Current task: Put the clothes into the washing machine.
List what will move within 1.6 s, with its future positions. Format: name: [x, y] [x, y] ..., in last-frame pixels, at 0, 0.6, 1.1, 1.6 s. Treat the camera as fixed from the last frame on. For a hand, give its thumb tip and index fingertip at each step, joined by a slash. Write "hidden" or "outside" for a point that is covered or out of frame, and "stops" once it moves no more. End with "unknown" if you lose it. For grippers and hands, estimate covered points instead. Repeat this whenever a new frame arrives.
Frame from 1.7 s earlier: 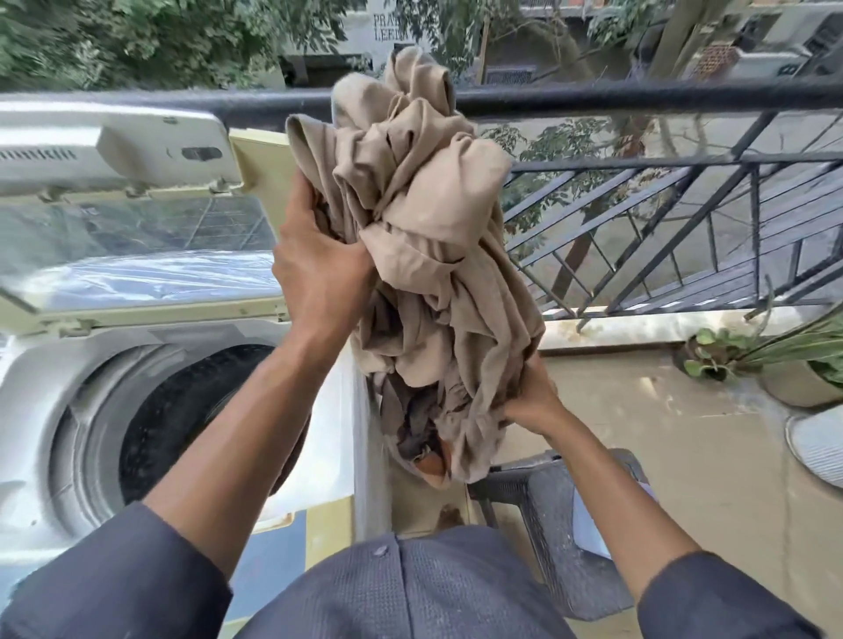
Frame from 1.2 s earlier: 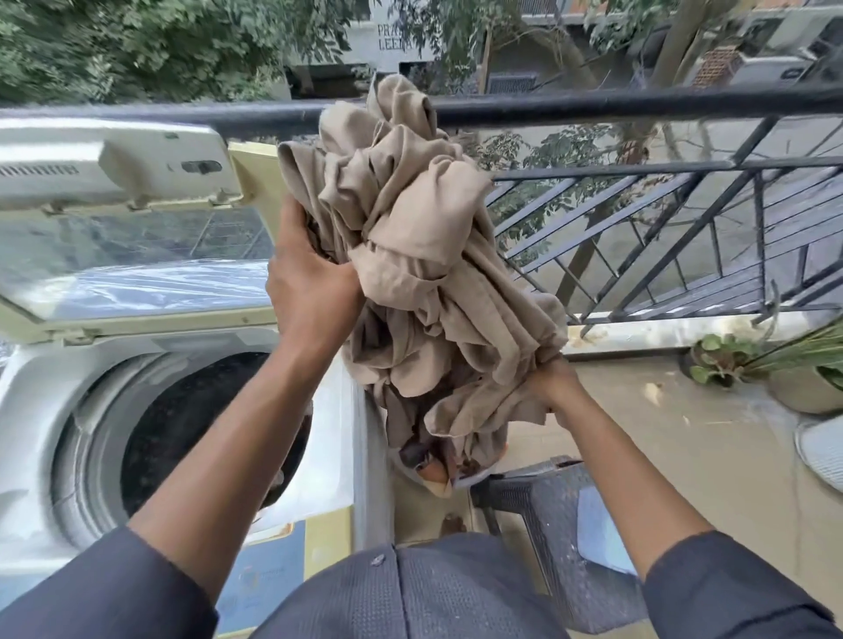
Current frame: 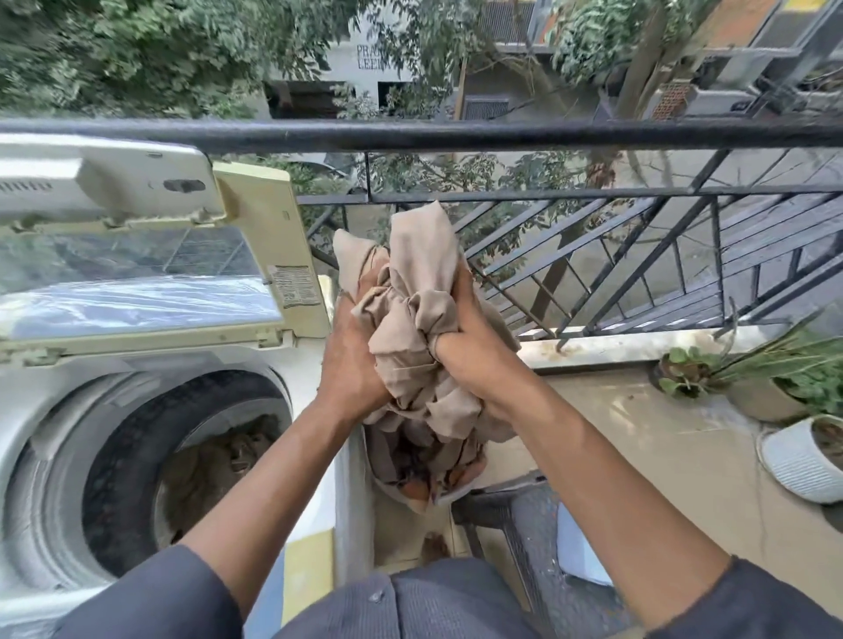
beige sheet: [419, 329] [423, 281] [417, 268] [469, 359]
left hand: [428, 343]/[402, 293] [396, 266]/[362, 255] [388, 239]/[373, 223] [416, 339]/[395, 298]
right hand: [412, 328]/[445, 243] [503, 407]/[519, 359] [437, 420]/[455, 439] [561, 331]/[553, 329]

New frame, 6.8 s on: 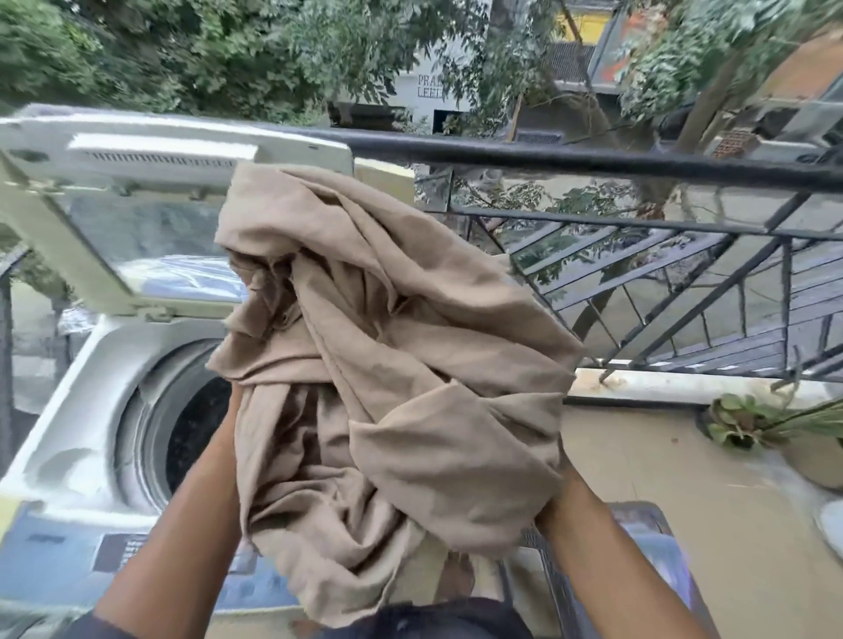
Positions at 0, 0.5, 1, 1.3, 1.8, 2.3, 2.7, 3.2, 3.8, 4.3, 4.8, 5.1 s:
beige sheet: hidden hidden [220, 404] [258, 430] [265, 432] [296, 430] stops
purple and orange patterned sheet: hidden [483, 430] [483, 430] [483, 430] [483, 430] [483, 430] [483, 430] [483, 430] [495, 425] [482, 435] [497, 412] [497, 397]

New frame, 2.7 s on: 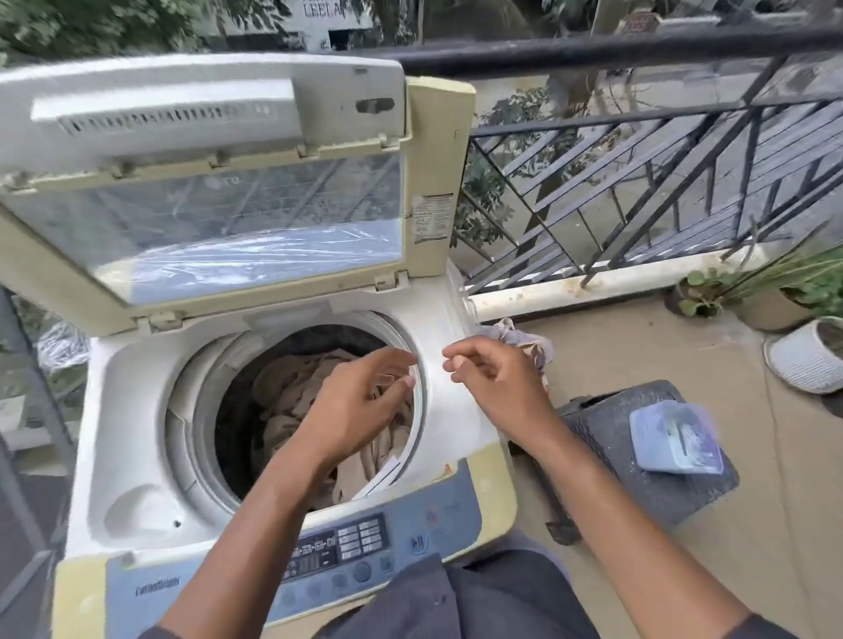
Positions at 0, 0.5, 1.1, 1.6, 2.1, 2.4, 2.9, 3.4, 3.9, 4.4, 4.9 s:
purple and orange patterned sheet: [524, 348] [524, 348] [521, 349] [505, 362] [527, 335] [538, 321] [564, 307] [563, 288] [554, 269] [562, 287] [580, 286]
left hand: [408, 377]/[415, 362] [551, 328]/[551, 324] [535, 338]/[523, 349] [507, 369]/[504, 371] [520, 362]/[517, 361] [523, 342]/[523, 323] [535, 274]/[533, 275] [510, 208]/[511, 222] [603, 101]/[615, 127] [518, 222]/[508, 223] [562, 249]/[559, 260]
right hand: [453, 361]/[441, 356] [571, 343]/[561, 337] [553, 341]/[549, 339] [539, 350]/[538, 353] [553, 363]/[547, 364] [553, 325]/[547, 326] [606, 214]/[603, 229] [612, 219]/[617, 231] [579, 310]/[583, 314] [619, 236]/[623, 255] [571, 201]/[586, 206]

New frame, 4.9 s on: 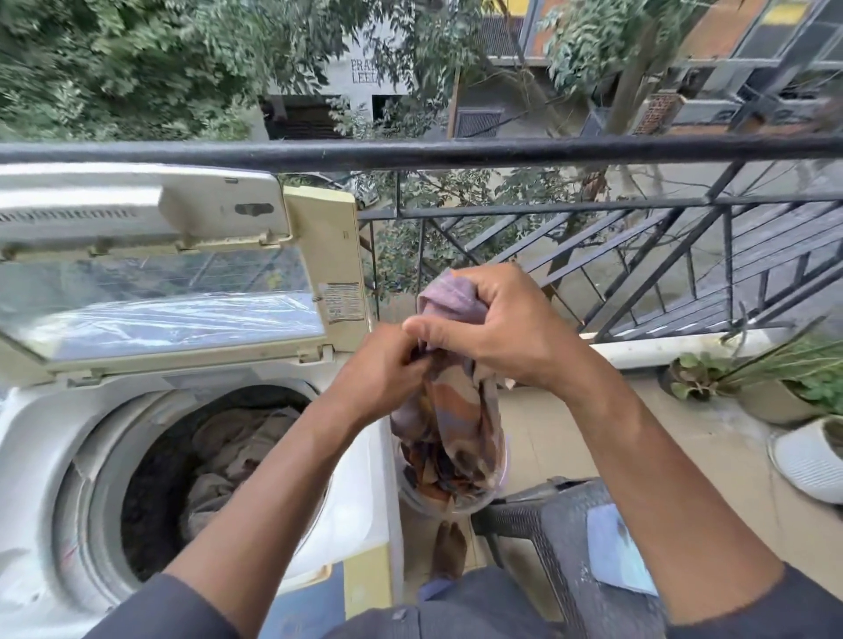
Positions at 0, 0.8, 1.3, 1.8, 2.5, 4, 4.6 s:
purple and orange patterned sheet: [450, 395] [435, 342] [434, 346] [457, 330] [428, 310] [457, 352] [441, 323]
left hand: [437, 354]/[441, 362] [396, 261]/[423, 252] [374, 258]/[399, 262] [404, 262]/[413, 317] [427, 306]/[437, 284] [480, 342]/[467, 325] [468, 313]/[459, 293]
right hand: [408, 321]/[436, 323] [459, 385]/[500, 326] [503, 394]/[512, 398] [517, 248]/[510, 262] [490, 404]/[486, 338] [490, 288]/[470, 263] [485, 421]/[478, 424]

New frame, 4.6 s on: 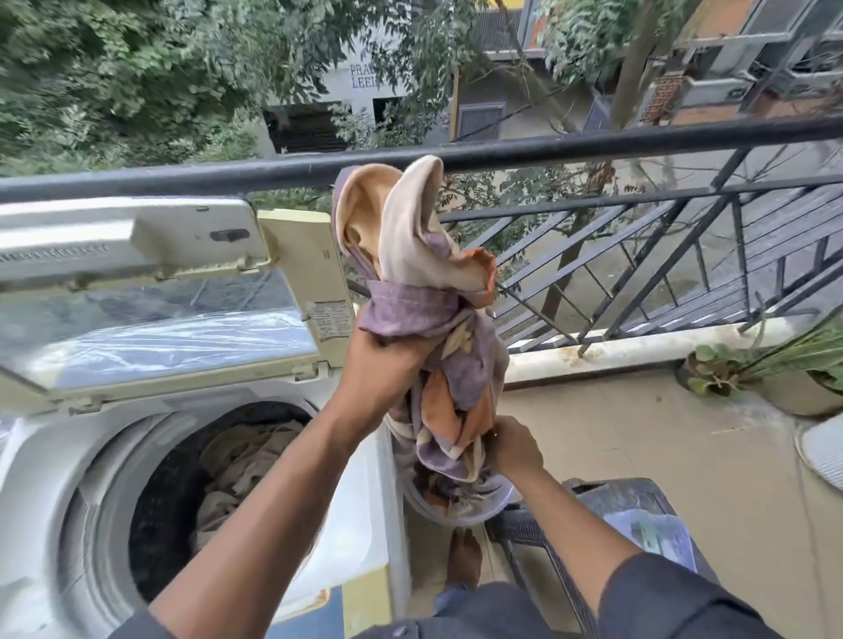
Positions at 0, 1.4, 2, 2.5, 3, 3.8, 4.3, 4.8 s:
purple and orange patterned sheet: [432, 336] [428, 347] [436, 373] [410, 345] [408, 350] [453, 349] [460, 387] [445, 348]
left hand: [453, 330]/[441, 310] [438, 350]/[412, 324] [440, 350]/[428, 337] [418, 313]/[402, 302] [426, 324]/[399, 307] [433, 319]/[408, 294] [486, 373]/[469, 339] [438, 285]/[436, 272]
right hand: [486, 433]/[480, 435] [521, 263]/[514, 281] [479, 315]/[476, 321] [472, 439]/[472, 438] [459, 455]/[462, 434] [593, 224]/[573, 234] [448, 265]/[456, 289] [517, 416]/[516, 397]

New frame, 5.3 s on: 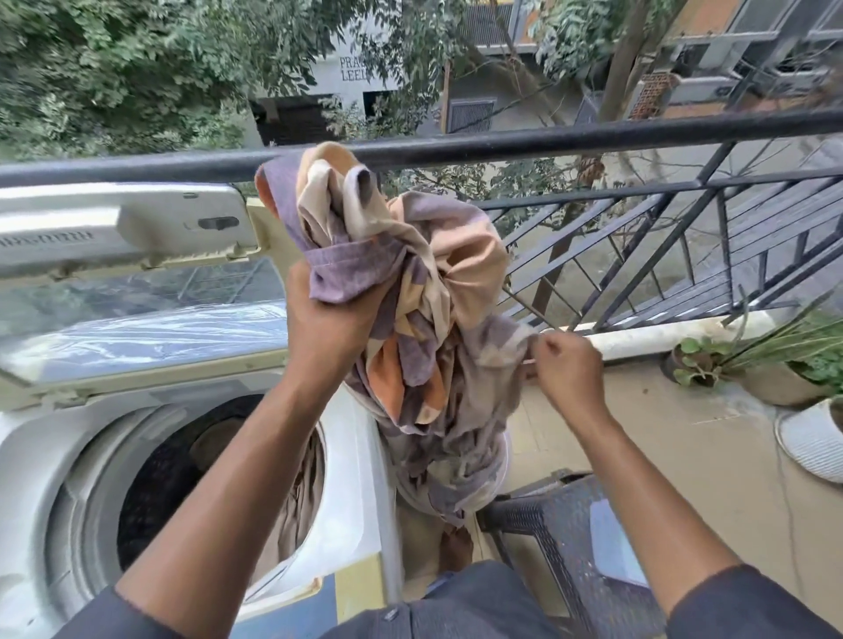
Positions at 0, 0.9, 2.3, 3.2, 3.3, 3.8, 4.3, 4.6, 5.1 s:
purple and orange patterned sheet: [415, 329] [447, 375] [413, 333] [440, 339] [423, 320] [410, 311] [426, 338] [445, 356] [422, 323]
left hand: [401, 258]/[392, 245] [460, 323]/[445, 301] [402, 275]/[396, 251] [437, 299]/[419, 283] [403, 253]/[398, 225] [387, 256]/[361, 230] [406, 290]/[395, 266] [476, 342]/[450, 329] [442, 270]/[423, 257]
right hand: [536, 343]/[540, 368] [456, 250]/[459, 281] [560, 377]/[553, 383] [530, 255]/[524, 273] [566, 266]/[562, 283] [583, 295]/[574, 294] [530, 264]/[520, 286] [451, 246]/[451, 273] [471, 423]/[488, 386]

